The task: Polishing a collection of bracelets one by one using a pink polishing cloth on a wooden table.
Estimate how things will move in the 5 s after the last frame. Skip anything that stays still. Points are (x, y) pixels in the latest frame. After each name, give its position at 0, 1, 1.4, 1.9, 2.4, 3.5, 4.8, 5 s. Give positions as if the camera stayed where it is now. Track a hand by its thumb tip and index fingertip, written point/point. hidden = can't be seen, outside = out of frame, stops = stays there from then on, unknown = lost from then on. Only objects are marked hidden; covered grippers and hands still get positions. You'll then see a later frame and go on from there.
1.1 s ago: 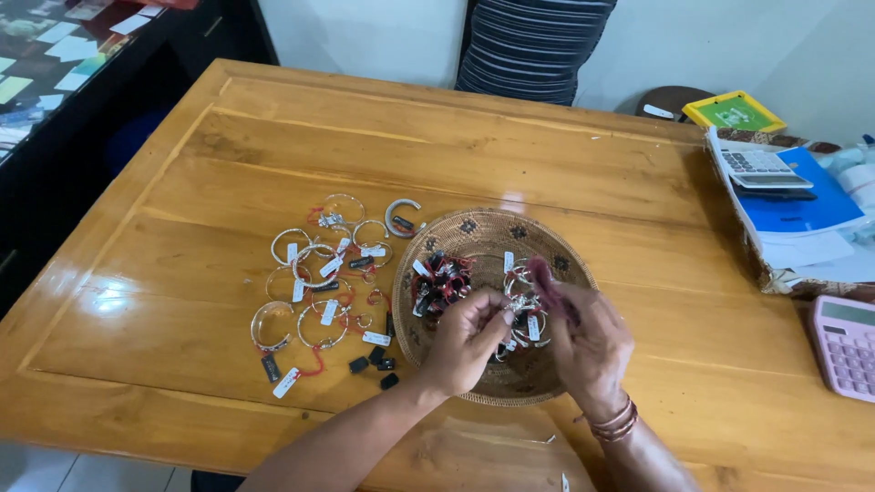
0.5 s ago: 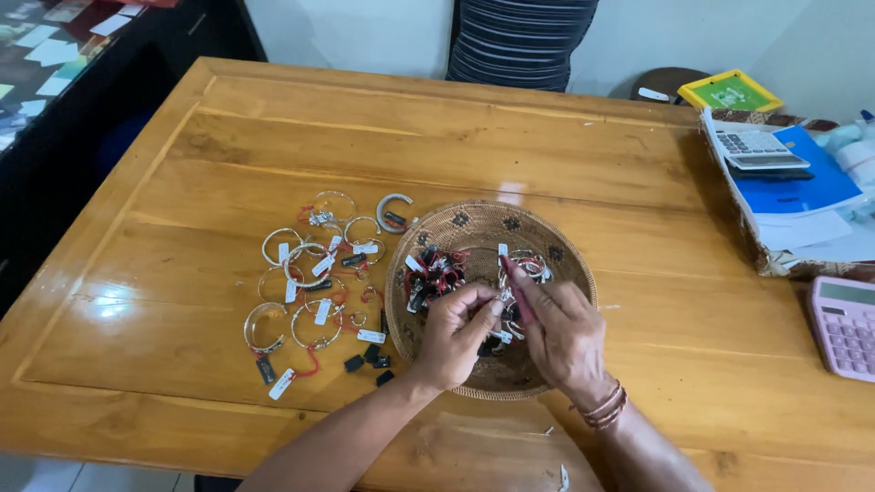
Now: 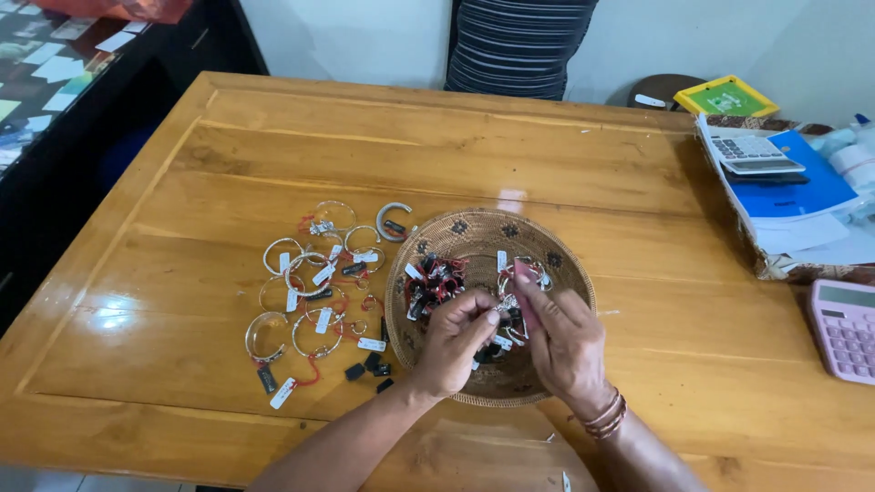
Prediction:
pink polishing cloth: (526, 297) (524, 305) (523, 307) (527, 309) (521, 313) (517, 323) (526, 310) (525, 310)
silver bracelet with tag: (503, 310) (496, 323) (505, 315) (509, 322) (500, 326) (507, 331) (498, 338) (500, 337)
left hand: (496, 314)/(500, 327) (503, 321)/(519, 317) (502, 318)/(495, 339) (506, 328)/(507, 340) (497, 323)/(505, 339) (494, 327)/(495, 348) (499, 323)/(505, 342) (501, 323)/(503, 341)
right hand: (522, 304)/(524, 274) (513, 334)/(504, 304) (516, 319)/(518, 286) (525, 326)/(524, 293) (514, 334)/(507, 305) (524, 338)/(519, 302) (511, 337)/(496, 310) (513, 338)/(500, 308)

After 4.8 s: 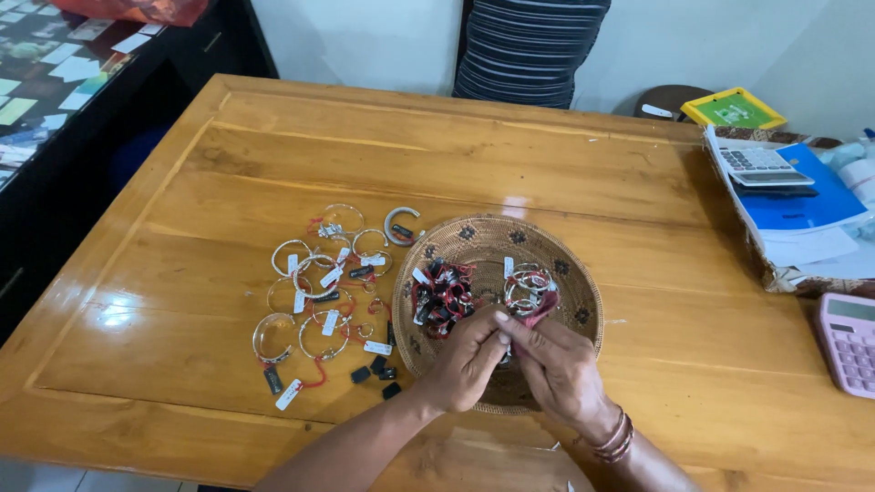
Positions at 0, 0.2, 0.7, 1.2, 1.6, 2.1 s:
pink polishing cloth: (535, 317) (534, 317) (531, 328) (527, 329) stops
silver bracelet with tag: (507, 344) (509, 343) (513, 333) (500, 313) (493, 314) (489, 313)
left hand: (509, 329)/(514, 349) (510, 329)/(512, 347) (514, 334)/(542, 312) (513, 324)/(521, 337) (513, 323)/(516, 332) (508, 319)/(505, 330)
right hand: (520, 344)/(506, 316) (521, 345)/(509, 314) (528, 344)/(518, 308) (530, 335)/(520, 289) stops

